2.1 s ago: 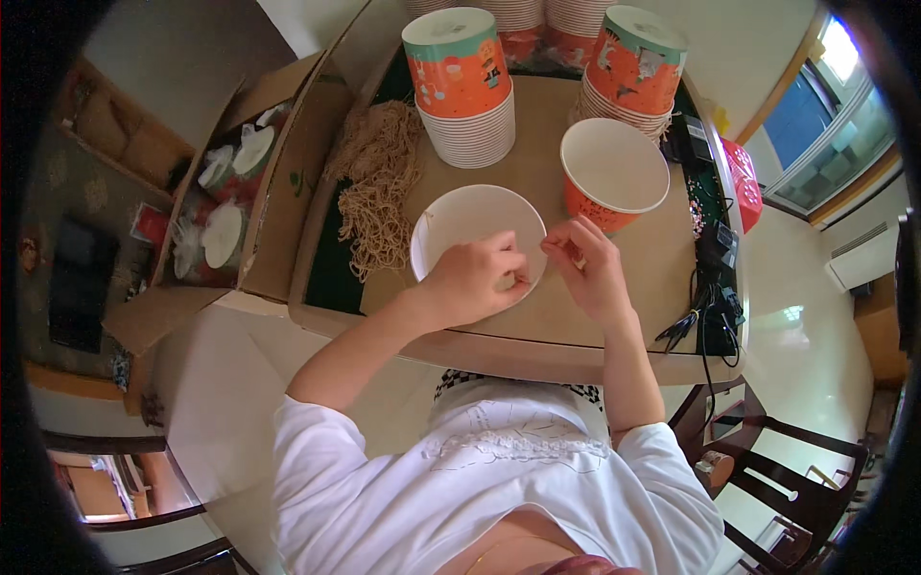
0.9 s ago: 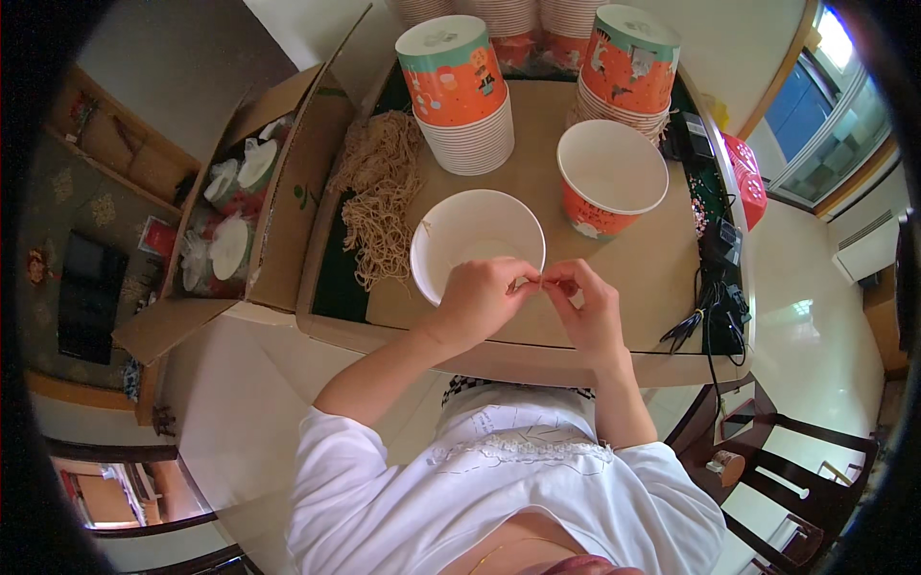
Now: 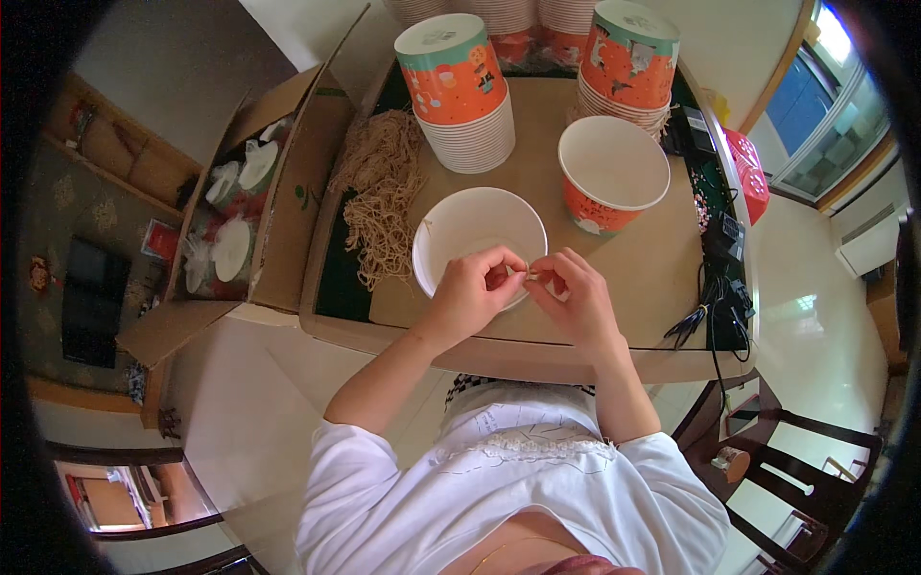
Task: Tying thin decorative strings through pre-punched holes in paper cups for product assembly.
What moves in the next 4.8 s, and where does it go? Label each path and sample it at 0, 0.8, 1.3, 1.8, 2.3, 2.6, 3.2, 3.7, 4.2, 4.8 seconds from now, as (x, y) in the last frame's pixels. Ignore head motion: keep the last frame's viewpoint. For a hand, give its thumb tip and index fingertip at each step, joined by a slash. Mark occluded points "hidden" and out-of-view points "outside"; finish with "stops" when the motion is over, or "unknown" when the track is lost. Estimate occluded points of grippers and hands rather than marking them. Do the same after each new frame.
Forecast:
left hand: (519, 276)/(518, 273) (499, 285)/(494, 281) (529, 289)/(519, 258) (523, 262)/(500, 278) (527, 283)/(537, 237) (528, 288)/(532, 236) (513, 291)/(520, 289) (521, 260)/(521, 267) (521, 258)/(520, 269) (529, 271)/(531, 279)
right hand: (533, 284)/(538, 272) (555, 268)/(557, 263) (540, 271)/(540, 267) (539, 266)/(541, 262) (537, 261)/(540, 258) (538, 264)/(540, 258) (539, 275)/(542, 272) (536, 278)/(538, 273) (543, 281)/(547, 276) (539, 286)/(546, 278)

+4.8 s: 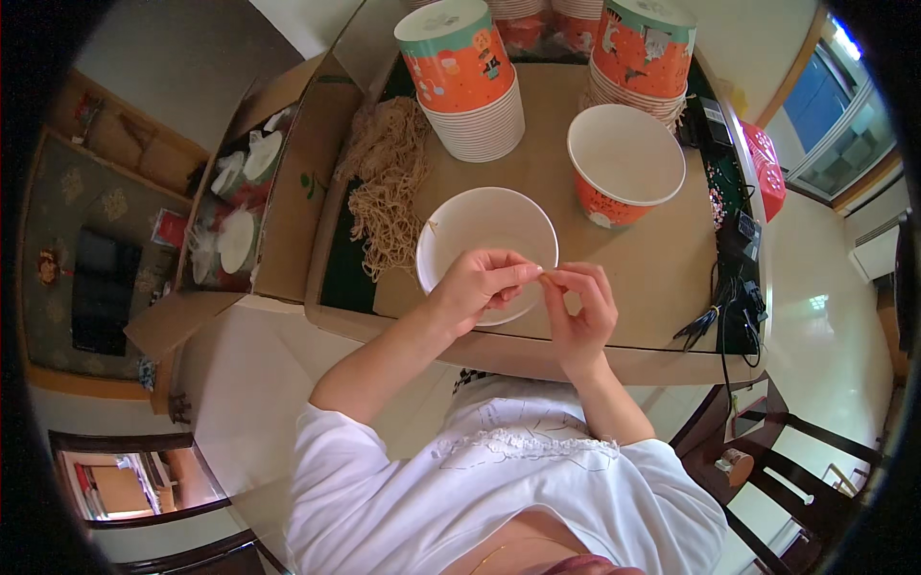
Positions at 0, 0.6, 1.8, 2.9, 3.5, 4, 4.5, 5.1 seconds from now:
thin tan string: (543, 272) (534, 274) (539, 282) (532, 283) (526, 286) (524, 285) (534, 275) (532, 274)
left hand: (533, 267)/(535, 275) (525, 274)/(530, 276) (519, 305)/(522, 310) (510, 289)/(518, 284) (501, 305)/(507, 309) (500, 301)/(508, 301) (515, 296)/(519, 300) (508, 293)/(518, 290)
right hand: (543, 283)/(550, 275) (541, 282)/(548, 269) (542, 264)/(540, 268) (541, 265)/(533, 254) (540, 279)/(525, 268) (539, 287)/(522, 262) (538, 266)/(529, 262) (529, 263)/(529, 265)

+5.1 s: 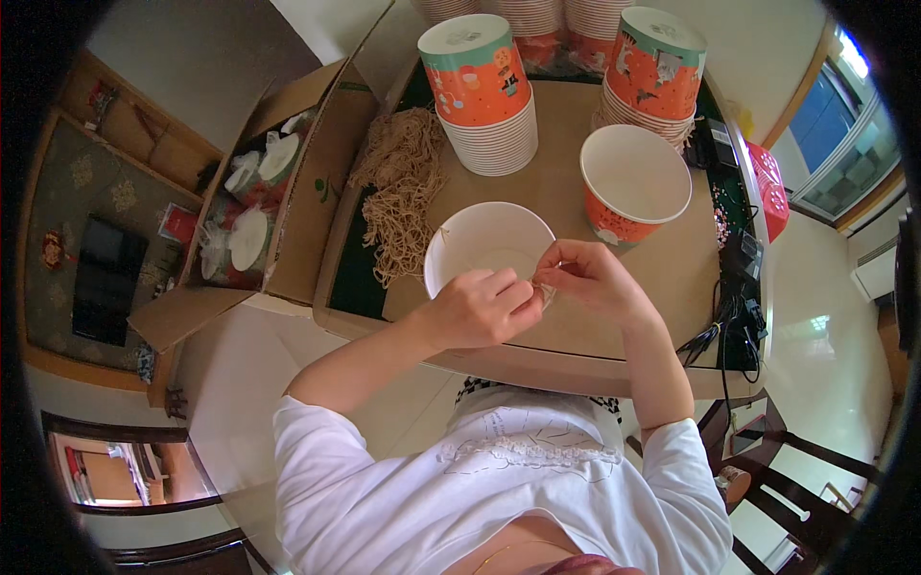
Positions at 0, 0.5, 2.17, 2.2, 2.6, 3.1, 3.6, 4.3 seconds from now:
left hand: (518, 304)/(529, 301) (525, 301)/(528, 298) (529, 275)/(533, 283) (529, 274)/(535, 282) (525, 276)/(532, 278) (523, 283)/(532, 281) (520, 282)/(525, 280) (533, 298)/(533, 295)
right hand: (540, 276)/(540, 277) (541, 276)/(543, 262) (550, 286)/(562, 275) (549, 287)/(562, 275) (546, 284)/(545, 270) (539, 282)/(543, 278) (535, 291)/(542, 283) (552, 305)/(556, 295)

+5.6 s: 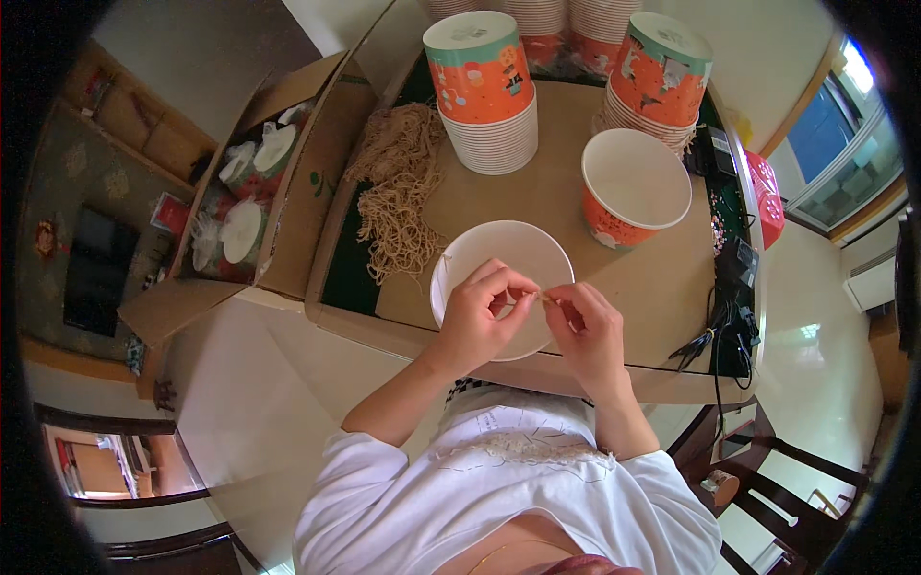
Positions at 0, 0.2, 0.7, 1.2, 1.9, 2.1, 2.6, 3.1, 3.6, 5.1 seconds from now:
orange paper cup with white interior: (502, 287) (504, 284) (506, 281) (506, 283) (506, 283) (506, 282) (506, 283) (506, 283) (512, 297) (542, 288)
left hand: (530, 298)/(532, 293) (531, 298)/(533, 293) (539, 305)/(547, 286) (542, 302)/(546, 292) (535, 295)/(537, 286) (532, 287)/(535, 280) (526, 280)/(519, 276) (535, 299)/(531, 294) (545, 299)/(541, 300) (500, 253)/(499, 253)
right hand: (553, 307)/(553, 298) (552, 302)/(555, 293) (555, 300)/(559, 297) (559, 303)/(561, 298) (550, 303)/(556, 297) (553, 299)/(559, 295) (557, 299)/(560, 297) (559, 303)/(560, 297) (563, 302)/(565, 291) (583, 242)/(587, 239)

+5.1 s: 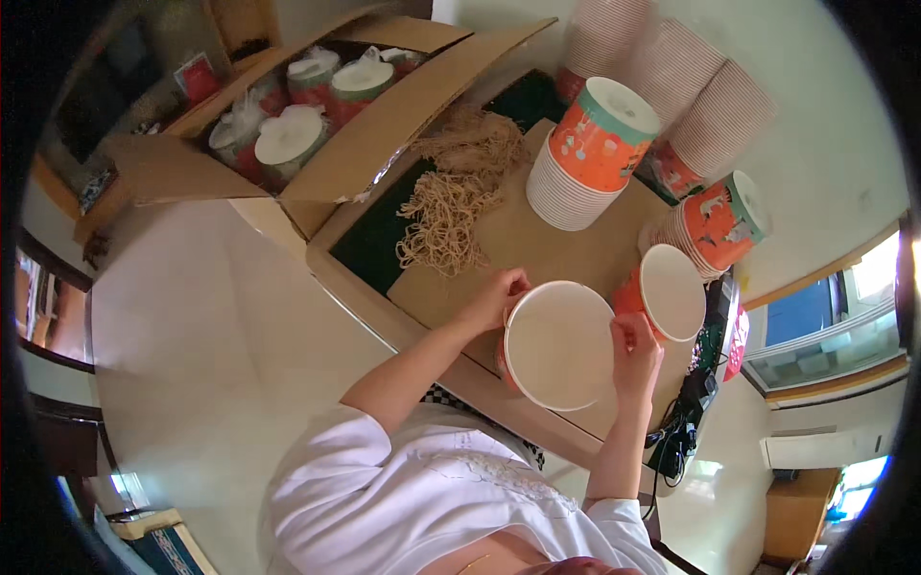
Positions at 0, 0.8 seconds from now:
orange paper cup with white interior: (560, 345) (539, 346)
left hand: (533, 297)/(530, 296) (510, 334)/(515, 314)
right hand: (617, 325)/(620, 324) (599, 360)/(585, 354)

